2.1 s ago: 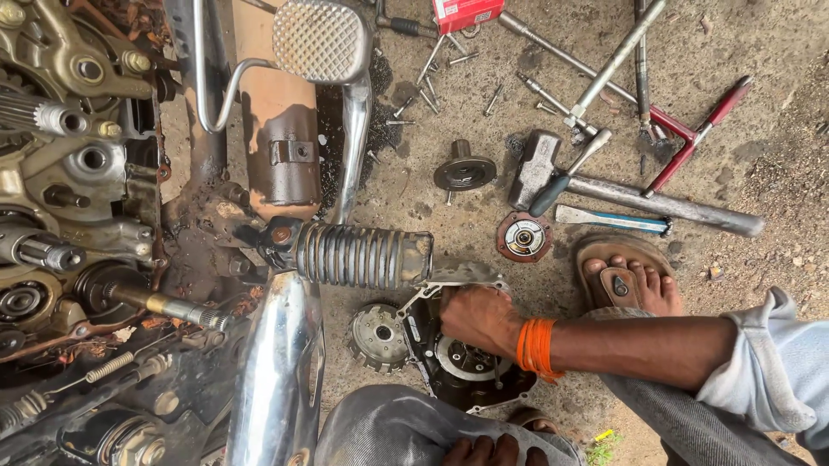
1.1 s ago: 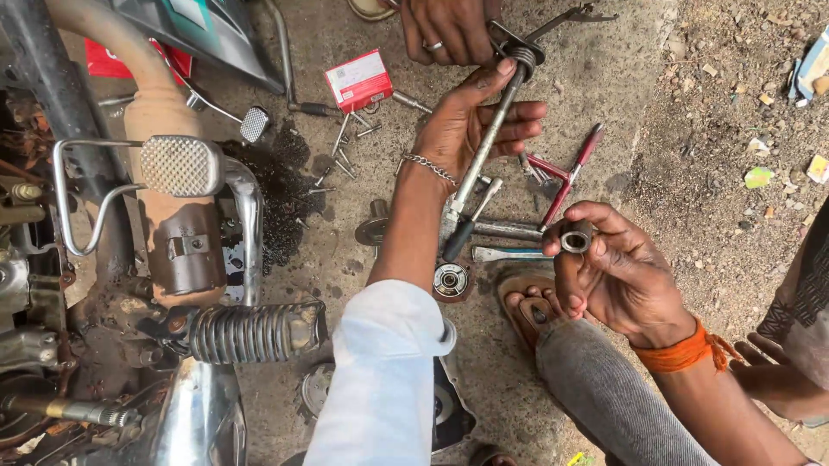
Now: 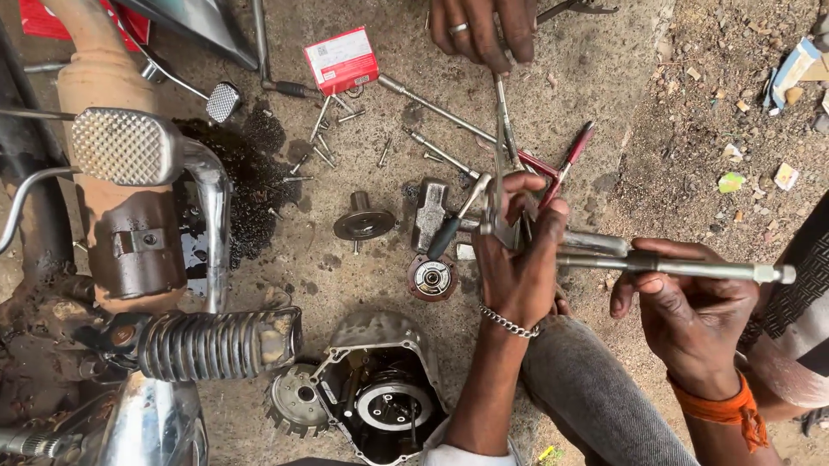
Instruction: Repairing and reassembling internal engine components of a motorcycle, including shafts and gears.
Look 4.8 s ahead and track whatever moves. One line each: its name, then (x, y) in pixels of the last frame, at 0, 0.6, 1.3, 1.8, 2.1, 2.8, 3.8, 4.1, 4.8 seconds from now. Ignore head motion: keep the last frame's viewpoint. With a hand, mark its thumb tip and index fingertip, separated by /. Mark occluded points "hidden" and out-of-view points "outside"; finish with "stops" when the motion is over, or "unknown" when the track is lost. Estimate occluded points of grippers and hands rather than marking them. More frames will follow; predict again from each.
gear shift shaft with spring and lever arm: (602, 261) (606, 310) (599, 341) (588, 356) (599, 348) (630, 368) (618, 360) (591, 341) (558, 368)
small dark metal sleeve: (640, 263) (554, 304) (566, 308) (559, 324) (556, 318) (581, 337) (553, 333) (532, 315) (538, 335)
left hand: (562, 207)/(544, 201) (528, 265)/(532, 272) (574, 259)/(573, 251) (527, 247)/(557, 281) (498, 248)/(549, 279) (528, 267)/(568, 300) (502, 293)/(533, 297) (462, 278)/(524, 298) (457, 286)/(561, 311)
right hand: (645, 283)/(643, 249) (559, 324)/(576, 290) (565, 329)/(572, 301) (566, 346)/(579, 329) (564, 330)/(597, 315) (605, 322)/(632, 344) (562, 314)/(580, 337) (562, 359)/(581, 325) (541, 342)/(565, 312)

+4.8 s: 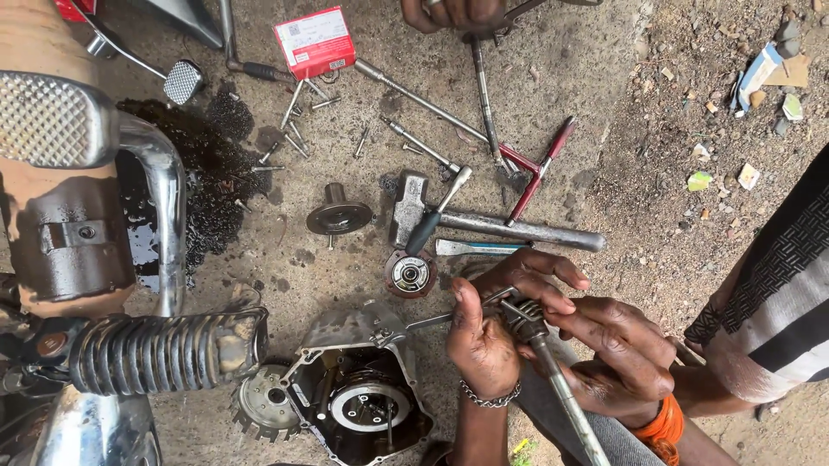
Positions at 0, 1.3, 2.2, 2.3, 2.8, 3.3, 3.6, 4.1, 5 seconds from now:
gear shift shaft with spring and lever arm: (548, 365) (550, 372) (606, 274) (573, 245) (545, 219) (563, 227) (533, 239) (541, 248) (557, 270)
small dark metal sleeve: (532, 333) (527, 341) (554, 295) (545, 284) (536, 265) (549, 269) (530, 283) (530, 296) (534, 308)
left hand: (447, 279)/(559, 307) (499, 296)/(534, 327) (471, 268)/(518, 262) (471, 265)/(513, 257) (489, 256)/(517, 267) (503, 256)/(510, 260) (404, 284)/(455, 295) (383, 289)/(442, 308) (386, 276)/(442, 282)
right hand: (532, 339)/(560, 308) (520, 354)/(568, 346) (546, 327)/(567, 283) (543, 325)/(565, 278) (521, 318)/(549, 250) (529, 313)/(549, 261) (524, 327)/(531, 275) (520, 331)/(531, 300) (527, 330)/(528, 312)

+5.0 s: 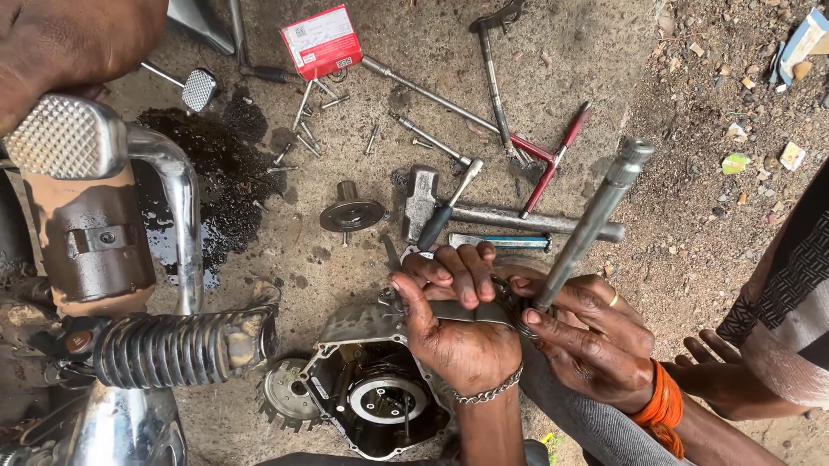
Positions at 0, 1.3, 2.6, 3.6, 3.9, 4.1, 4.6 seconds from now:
gear shift shaft with spring and lever arm: (560, 272) (495, 383) (506, 371) (571, 331) (573, 333) (575, 333) (565, 318)
small dark metal sleeve: (536, 311) (503, 339) (497, 326) (541, 293) (543, 293) (542, 292) (526, 279)
left hand: (388, 282)/(442, 287) (364, 298)/(406, 306) (379, 296)/(412, 303) (532, 319)/(538, 249) (538, 312)/(545, 247) (543, 312)/(540, 244) (523, 304)/(530, 239)
right hand: (533, 331)/(531, 315) (528, 365)/(527, 306) (523, 331)/(505, 292) (569, 289)/(546, 268) (572, 288)/(548, 265) (569, 286)/(549, 261) (549, 276)/(528, 254)

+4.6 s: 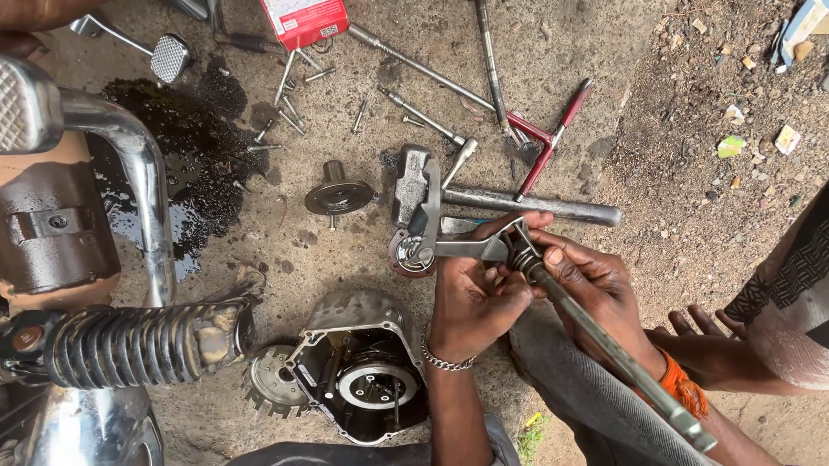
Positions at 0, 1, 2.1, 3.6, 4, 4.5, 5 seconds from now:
gear shift shaft with spring and lever arm: (570, 306) (514, 271) (646, 308) outside outside outside outside
small dark metal sleeve: (530, 264) hidden (589, 341) hidden hidden hidden hidden
left hand: (526, 291)/(536, 222) (473, 257)/(509, 258) (562, 422)/(540, 460) outside outside outside outside
right hand: (554, 261)/(531, 238) (534, 301)/(548, 255) (584, 365)/(621, 348) outside outside outside outside

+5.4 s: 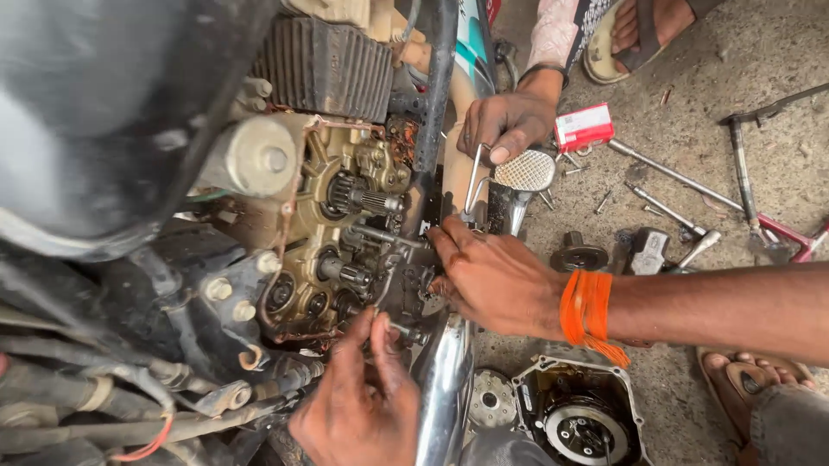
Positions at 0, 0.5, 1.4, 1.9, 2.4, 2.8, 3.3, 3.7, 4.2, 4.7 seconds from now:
gear shift shaft with spring and lever arm: (405, 242) (406, 212) (403, 218) (402, 225) (387, 227) (401, 220) (395, 226) (379, 227) (392, 219) (386, 220)
left hand: (382, 320)/(366, 312) (356, 315)/(335, 307) (351, 290)/(338, 276) (363, 310)/(334, 275) (356, 339)/(331, 293) (372, 310)/(346, 272) (367, 312)/(336, 280) (384, 305)/(342, 279) (409, 290)/(359, 260) (419, 279)/(384, 254)
right hand: (443, 283)/(443, 224) (465, 243)/(451, 222) (442, 248)/(446, 246) (435, 243)/(439, 238) (420, 257)/(428, 248) (441, 248)/(454, 240) (427, 248)/(433, 231) (417, 254)/(427, 247) (423, 245)/(436, 234) (427, 246)/(430, 237)

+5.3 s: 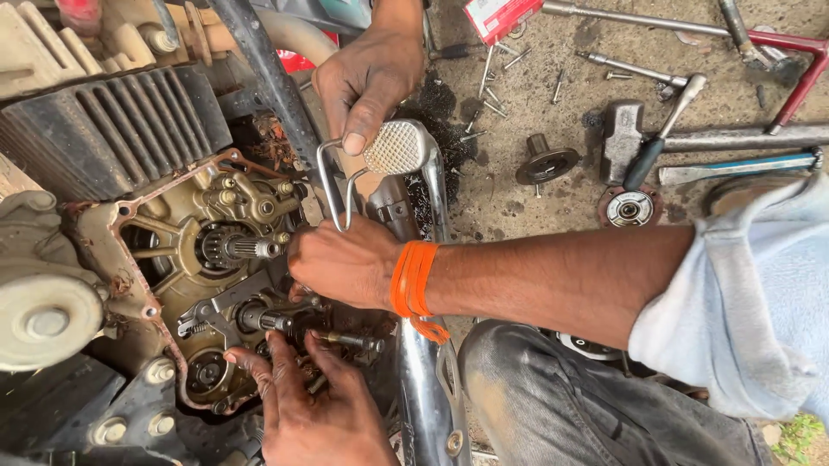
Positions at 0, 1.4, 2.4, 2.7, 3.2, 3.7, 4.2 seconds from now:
gear shift shaft with spring and lever arm: (256, 282) (304, 254) (299, 253) (309, 253) (307, 255) (312, 254) (309, 246)
left hand: (311, 342)/(272, 343) (261, 303)/(183, 324) (231, 305)/(169, 341) (250, 358)/(224, 314) (277, 339)/(226, 322) (294, 329)/(244, 282) (286, 317)/(268, 296)
right hand: (328, 278)/(326, 269) (321, 271)/(324, 293) (325, 269)/(326, 282) (326, 270)/(327, 300) (325, 269)/(324, 291) (323, 267)/(337, 310) (327, 262)/(340, 303)

